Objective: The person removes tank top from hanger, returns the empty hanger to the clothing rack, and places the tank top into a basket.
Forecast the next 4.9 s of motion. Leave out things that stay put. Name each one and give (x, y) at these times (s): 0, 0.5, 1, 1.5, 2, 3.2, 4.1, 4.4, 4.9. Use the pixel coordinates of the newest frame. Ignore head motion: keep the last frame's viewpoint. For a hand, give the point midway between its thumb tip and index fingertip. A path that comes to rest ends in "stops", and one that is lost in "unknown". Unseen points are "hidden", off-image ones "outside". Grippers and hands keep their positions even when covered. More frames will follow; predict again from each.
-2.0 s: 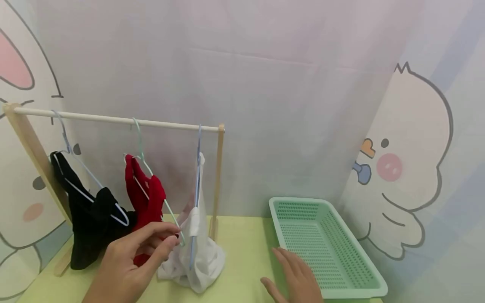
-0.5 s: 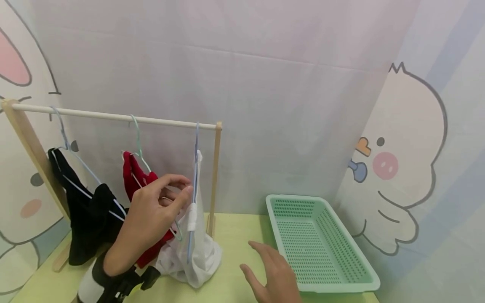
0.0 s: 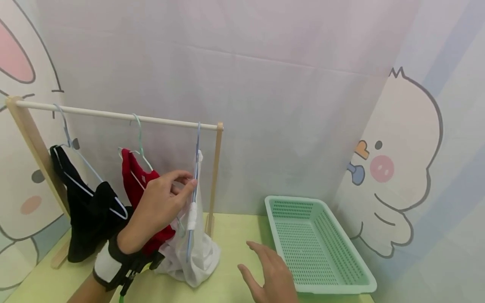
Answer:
light blue hanger: (195, 190) (194, 189) (195, 189) (196, 188) (195, 187) (189, 190) (188, 201) (187, 207) (186, 214)
left hand: (198, 181) (202, 181) (207, 184) (207, 184) (207, 184) (203, 191) (203, 203) (200, 209) (198, 218)

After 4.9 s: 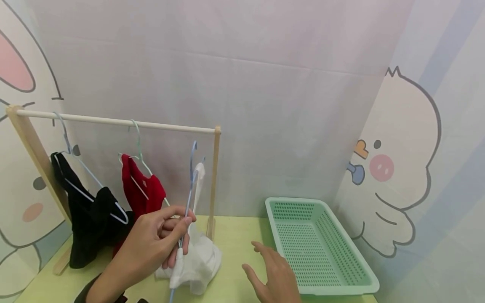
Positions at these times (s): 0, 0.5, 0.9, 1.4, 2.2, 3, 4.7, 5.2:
white tank top: (195, 258) (196, 261) (195, 262) (195, 262) (194, 266) (193, 269) stops
light blue hanger: (186, 217) (185, 224) (182, 230) (178, 238) (177, 248) (176, 256) hidden hidden
left hand: (198, 220) (198, 228) (192, 233) (189, 245) (183, 259) (182, 273) unknown
right hand: (251, 253) (249, 253) (246, 251) (241, 245) (228, 235) (215, 222) (194, 238) (194, 238)

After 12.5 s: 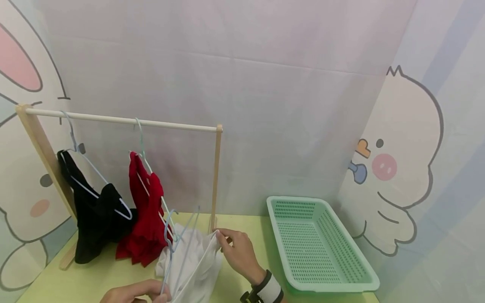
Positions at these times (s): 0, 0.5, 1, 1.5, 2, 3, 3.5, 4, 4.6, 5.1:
white tank top: (192, 267) (195, 267) (196, 267) (198, 268) (198, 268) (201, 260) (201, 263) stops
light blue hanger: (174, 258) (178, 253) (183, 247) (189, 237) (192, 232) stops
left hand: (175, 290) (182, 280) (189, 268) (196, 256) (198, 247) stops
right hand: (217, 230) (217, 234) (217, 238) (214, 246) (205, 258) (195, 292) (194, 300) unknown

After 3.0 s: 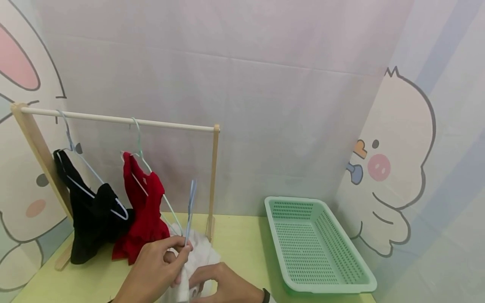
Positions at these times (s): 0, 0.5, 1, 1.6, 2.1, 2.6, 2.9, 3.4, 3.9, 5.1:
light blue hanger: (189, 232) (190, 233) (188, 233) (189, 233) (188, 233) (188, 234) (187, 235) (187, 236) (188, 240) (186, 204)
left hand: (195, 246) (198, 247) (196, 246) (197, 246) (195, 246) (195, 245) (194, 245) (195, 248) (197, 253) (196, 209)

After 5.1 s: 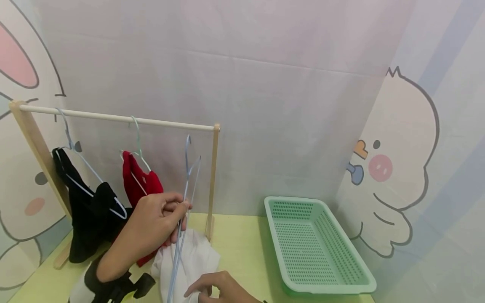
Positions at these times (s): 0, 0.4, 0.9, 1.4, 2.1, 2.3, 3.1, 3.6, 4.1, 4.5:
light blue hanger: (185, 204) (187, 189) (190, 176) (191, 179) (188, 186) stops
left hand: (195, 209) (198, 189) (200, 173) (201, 176) (198, 186) (194, 181) (200, 287) (196, 272) stops
right hand: (195, 293) (194, 293) (193, 295) (194, 295) (193, 294) (193, 294) (199, 280) (205, 270) (204, 266) (201, 274)

